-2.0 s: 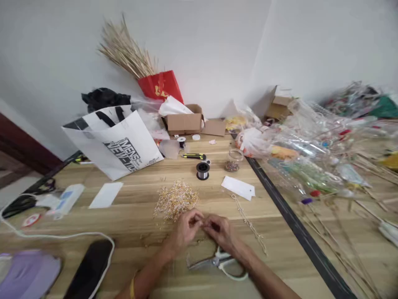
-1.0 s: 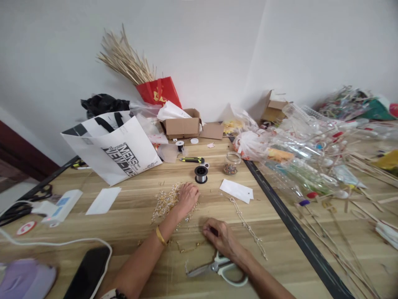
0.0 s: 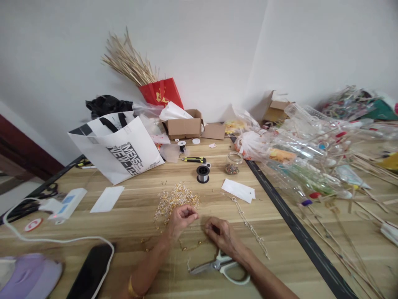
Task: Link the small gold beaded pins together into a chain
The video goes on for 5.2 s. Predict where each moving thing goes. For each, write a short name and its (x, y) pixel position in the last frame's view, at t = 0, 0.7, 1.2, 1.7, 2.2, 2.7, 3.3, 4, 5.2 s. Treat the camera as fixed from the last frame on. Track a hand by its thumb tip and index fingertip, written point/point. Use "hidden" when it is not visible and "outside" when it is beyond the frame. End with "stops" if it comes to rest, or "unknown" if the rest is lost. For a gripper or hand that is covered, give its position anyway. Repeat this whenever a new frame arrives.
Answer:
small gold beaded pin: (198, 216) (198, 222) (201, 224) stops
left hand: (200, 216)/(197, 216) (199, 223)/(198, 223) (200, 225)/(202, 225) (200, 226)/(202, 226) (200, 226)/(201, 226) (201, 227)/(201, 223) (199, 226)/(201, 220) stops

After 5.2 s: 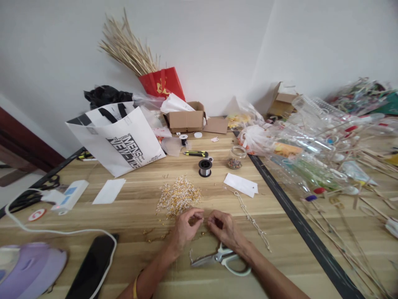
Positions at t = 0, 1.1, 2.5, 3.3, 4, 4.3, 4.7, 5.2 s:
small gold beaded pin: (203, 218) (206, 220) (195, 213) (198, 215) (201, 217) stops
left hand: (201, 220)/(205, 213) (203, 222)/(207, 219) (194, 213)/(197, 215) (197, 216)/(199, 220) (203, 217)/(201, 218) stops

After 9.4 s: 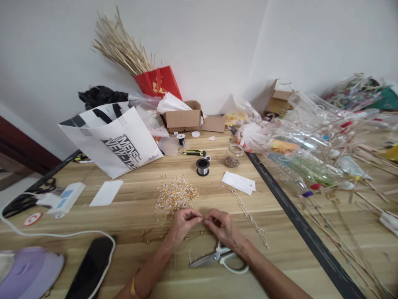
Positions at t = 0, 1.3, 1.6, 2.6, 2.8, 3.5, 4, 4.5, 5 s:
gold beaded chain: (188, 238) (187, 239) (187, 238) (186, 238) (187, 238) (197, 234) stops
left hand: (203, 220)/(202, 219) (199, 211)/(198, 215) (198, 211)/(197, 215) (199, 211)/(198, 216) (200, 213)/(199, 218) (204, 219)/(204, 223) (206, 221)/(206, 226) (202, 219)/(203, 223) (200, 218)/(202, 222)

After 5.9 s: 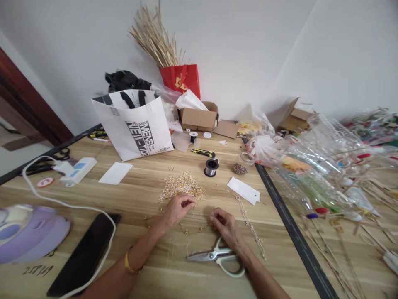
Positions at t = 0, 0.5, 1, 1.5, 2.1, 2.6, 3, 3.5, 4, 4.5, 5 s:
left hand: (195, 203)/(196, 206) (199, 205)/(201, 206) (201, 206)/(204, 209) (197, 198)/(201, 199) (204, 198)/(204, 202) (203, 201)/(203, 205) (196, 200)/(197, 204) (192, 204)/(193, 206) (192, 205)/(192, 209) (195, 207)/(195, 212) (195, 207)/(194, 212)

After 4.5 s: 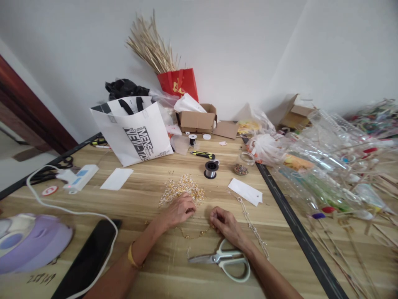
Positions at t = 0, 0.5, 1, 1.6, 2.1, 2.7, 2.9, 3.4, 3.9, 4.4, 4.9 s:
left hand: (195, 211)/(195, 215) (195, 210)/(194, 216) (193, 207)/(195, 210) (195, 208)/(195, 211) (194, 207)/(196, 209) (194, 205)/(196, 208) (193, 207)/(194, 209) (193, 205)/(195, 205) (196, 206)/(198, 210) (197, 204)/(198, 207) (199, 204)/(199, 208)

